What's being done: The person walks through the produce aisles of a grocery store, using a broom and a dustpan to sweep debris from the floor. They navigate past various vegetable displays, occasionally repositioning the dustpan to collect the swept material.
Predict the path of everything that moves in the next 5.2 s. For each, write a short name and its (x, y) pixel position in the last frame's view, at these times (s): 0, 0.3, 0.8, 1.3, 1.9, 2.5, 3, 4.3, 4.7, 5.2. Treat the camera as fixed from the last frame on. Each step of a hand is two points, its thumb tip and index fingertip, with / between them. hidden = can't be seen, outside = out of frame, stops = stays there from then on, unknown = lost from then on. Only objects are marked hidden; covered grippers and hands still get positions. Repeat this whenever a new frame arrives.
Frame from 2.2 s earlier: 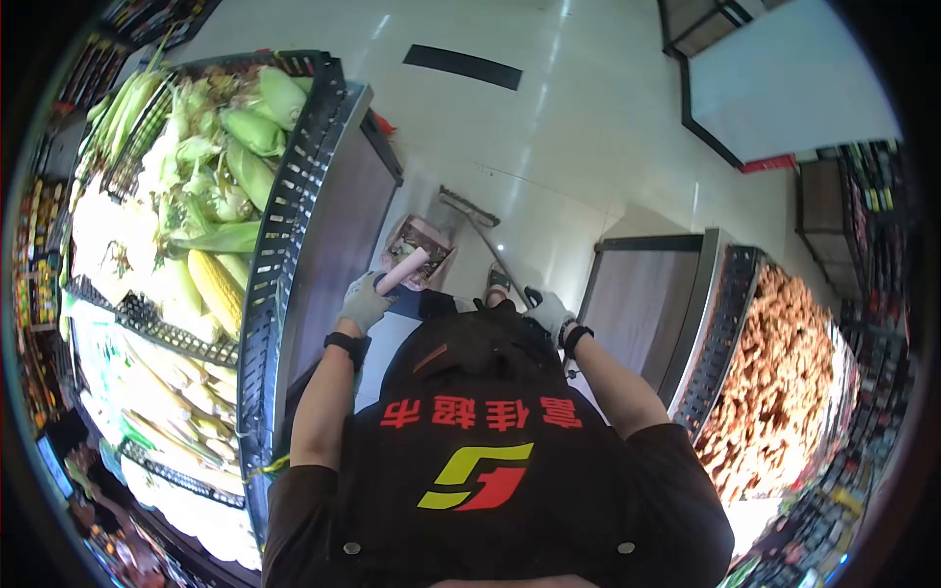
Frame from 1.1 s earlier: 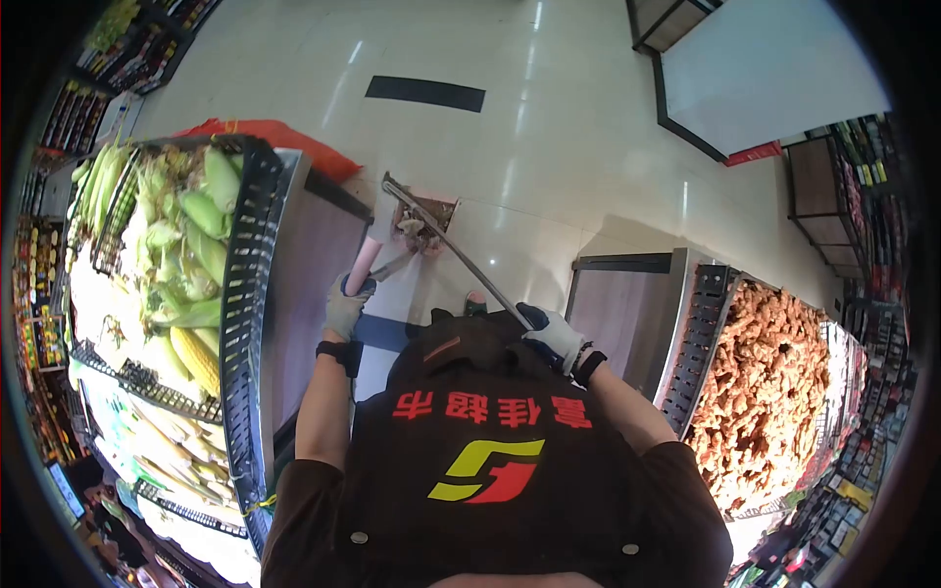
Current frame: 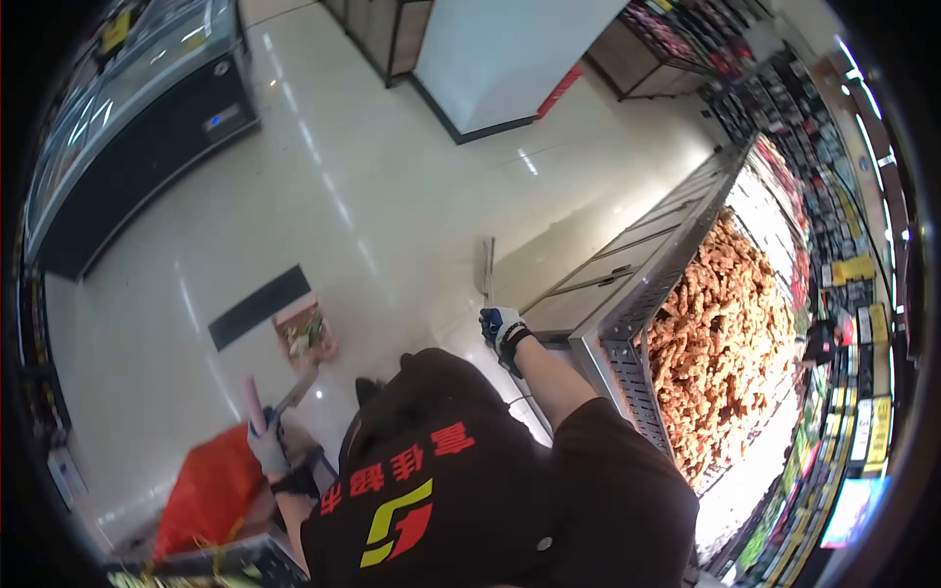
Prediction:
pink long-handled dustpan: (306, 337) (287, 290) (228, 224) (187, 214) (202, 311) (313, 422) (319, 422) (514, 167) (580, 131) (613, 112)
broom with metal handle: (488, 275) (502, 262) (338, 154) (259, 123) (181, 221) (252, 436) (265, 429) hidden hidden hidden
left hand: (273, 415)/(268, 409) (242, 370)/(242, 371) (209, 299)/(204, 301) (195, 264)/(191, 274) (253, 302)/(257, 318) (341, 375)/(348, 382) (311, 385)/(318, 389) (497, 161)/(502, 162) (572, 119)/(569, 119) (603, 101)/(601, 100)
right hand: (477, 312)/(483, 313) (467, 269)/(469, 270) (317, 184)/(318, 182) (276, 131)/(278, 131) (208, 238)/(205, 227) (262, 387)/(260, 387) (244, 374)/(243, 369) (419, 284)/(420, 290) (537, 227)/(536, 232) (600, 190)/(598, 194)

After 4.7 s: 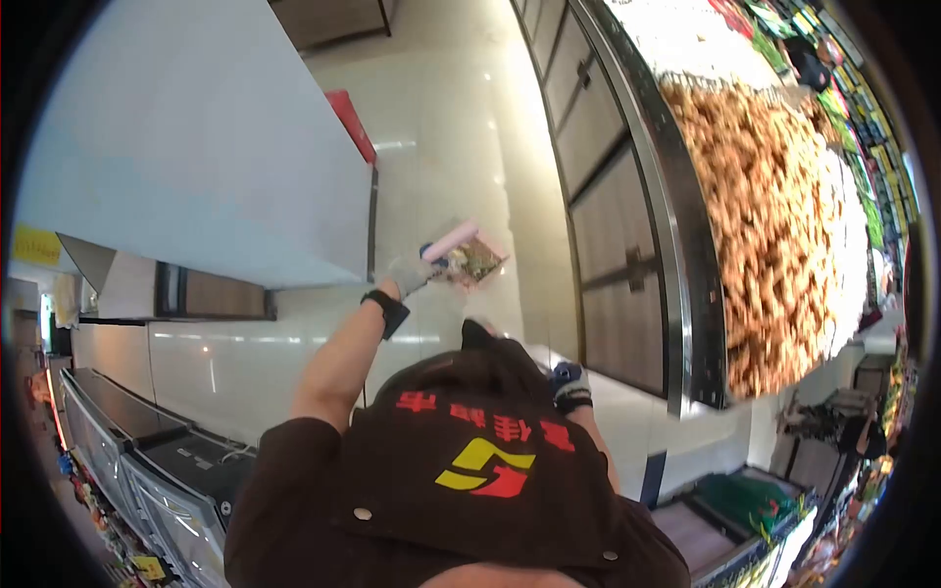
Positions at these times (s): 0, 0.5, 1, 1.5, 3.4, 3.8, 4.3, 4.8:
pink long-handled dustpan: (472, 259) (436, 108) (445, 25) outside outside stops
broom with metal handle: hidden hidden hidden (481, 13) outside outside outside outside
left hand: (448, 266)/(440, 256) (412, 115)/(407, 113) (416, 24)/(411, 28) outside outside outside outside outside
right hand: (553, 380)/(557, 379) (547, 232)/(548, 235) (525, 84)/(527, 84) (494, 16)/(496, 17) outside outside outside outside

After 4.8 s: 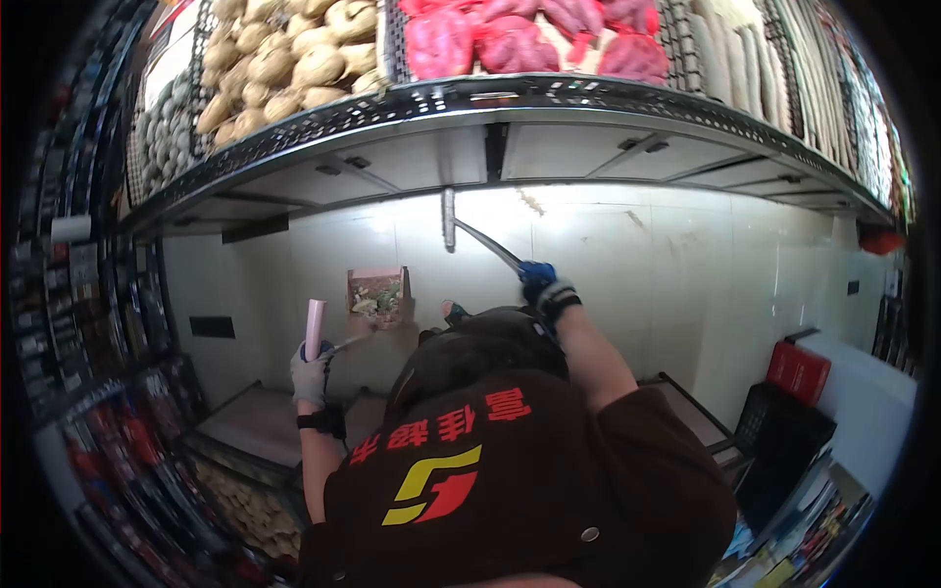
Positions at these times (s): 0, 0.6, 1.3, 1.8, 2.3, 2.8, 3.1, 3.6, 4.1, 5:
pink long-handled dustpan: (378, 300) (569, 227) (611, 253) (716, 242) (743, 247) (738, 240) (733, 237) (727, 242) (698, 236) (655, 227)
broom with metal handle: (472, 231) (674, 238) (668, 287) (753, 255) (775, 260) (717, 262) (728, 258) (711, 277) (740, 294) (678, 254)
left hand: (330, 349)/(324, 346) (492, 253)/(488, 242) (560, 243)/(557, 235) (701, 240)/(691, 233) (732, 251)/(725, 241) (734, 246)/(727, 238) (727, 245)/(724, 237) (721, 242)/(714, 233) (688, 228)/(682, 221) (638, 217)/(631, 206)
right hand: (518, 273)/(519, 277) (703, 291)/(703, 297) (699, 340)/(695, 342) (769, 299)/(769, 303) (782, 315)/(778, 309) (713, 330)/(714, 321) (738, 330)/(736, 319) (726, 341)/(718, 330) (721, 316)/(717, 318) (648, 300)/(649, 303)

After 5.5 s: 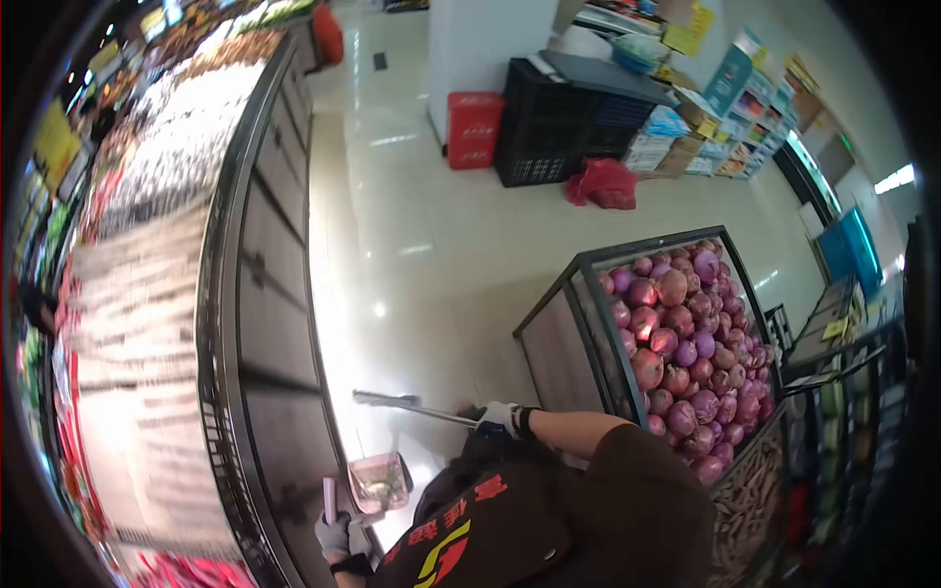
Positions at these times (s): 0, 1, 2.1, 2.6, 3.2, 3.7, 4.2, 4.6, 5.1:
pink long-handled dustpan: (379, 484) (376, 204) (402, 215) (374, 161) (341, 108) (316, 59) (320, 42) (326, 36) (332, 29)
broom with metal handle: (415, 409) (465, 363) (373, 488) (430, 340) (412, 176) hidden hidden hidden hidden
left hand: (345, 516)/(339, 515) (315, 170)/(316, 169) (351, 163)/(353, 163) (319, 147)/(320, 145) (305, 106)/(305, 106) (305, 64)/(303, 67) (311, 45)/(309, 47) (314, 37)/(312, 39) (320, 29)/(319, 30)
right hand: (479, 436)/(476, 431) (402, 381)/(405, 383) (340, 462)/(338, 466) (388, 320)/(388, 324) (382, 178)/(383, 181) (374, 107)/(377, 110) (362, 80)/(364, 82) (364, 64)/(364, 66) (372, 45)/(373, 47)

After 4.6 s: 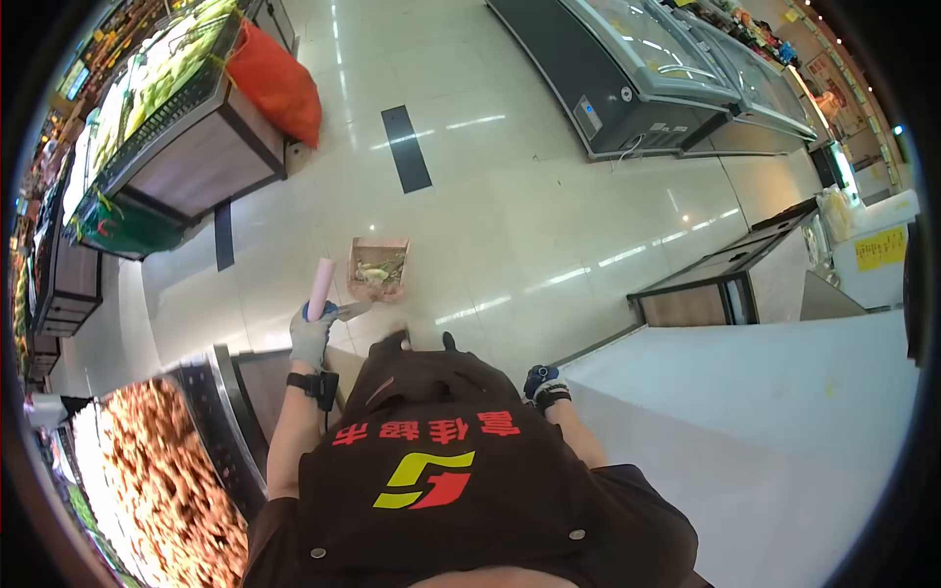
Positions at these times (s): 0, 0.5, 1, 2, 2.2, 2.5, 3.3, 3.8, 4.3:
pink long-handled dustpan: (378, 272) (363, 125) (372, 24) outside outside outside outside outside outside
left hand: (336, 309)/(329, 305) (322, 140)/(319, 141) (346, 36)/(342, 38) outside outside outside outside outside outside
right hand: (533, 384)/(532, 384) (530, 254)/(531, 257) (512, 107)/(515, 110) outside outside outside outside outside outside

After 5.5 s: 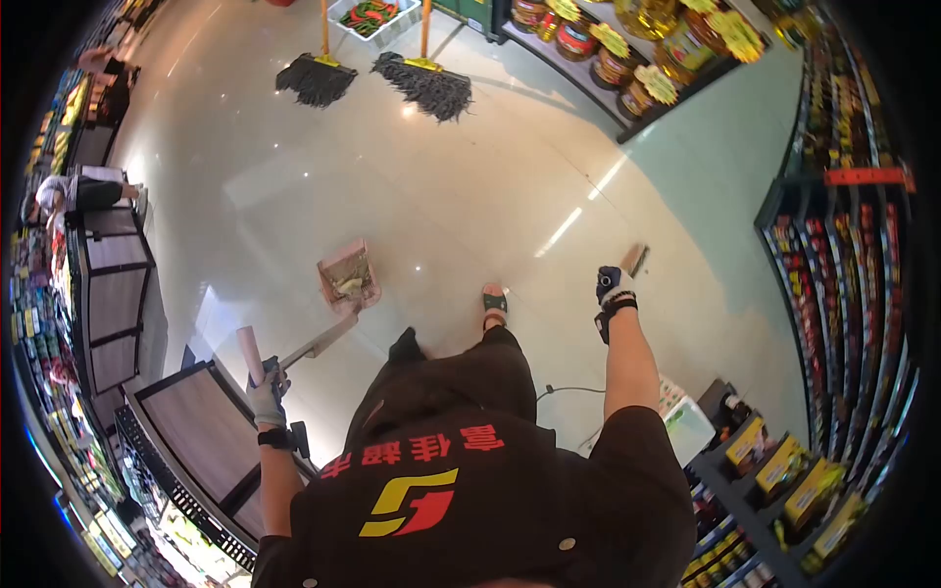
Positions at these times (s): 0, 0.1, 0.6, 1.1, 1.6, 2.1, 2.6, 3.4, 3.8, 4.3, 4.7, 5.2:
pink long-handled dustpan: (348, 279) (336, 254) (247, 215) (162, 217) (121, 283) (118, 312) (116, 341) (118, 348) (123, 355) (146, 380) (166, 410) (171, 423)
broom with metal handle: (634, 263) (600, 197) (387, 127) (245, 126) (159, 177) (121, 240) (106, 310) (109, 330) (109, 340) (139, 399) (174, 446) (161, 420)
left hand: (275, 370)/(272, 362) (265, 354)/(261, 345) (202, 295)/(200, 290) (148, 280)/(149, 280) (124, 310)/(127, 315) (120, 338)/(124, 342) (112, 348)/(116, 352) (113, 348)/(115, 350) (117, 347)/(120, 349) (140, 367)/(144, 367) (150, 396)/(153, 396) (167, 419)/(172, 420)
right hand: (592, 276)/(597, 279) (562, 212)/(570, 216) (353, 170)/(355, 168) (222, 167)/(224, 167) (157, 203)/(157, 199) (129, 258)/(128, 257) (108, 304)/(108, 302) (96, 304)/(100, 304) (100, 318)/(100, 316) (127, 373)/(127, 372) (167, 428)/(165, 425) (149, 393)/(144, 389)

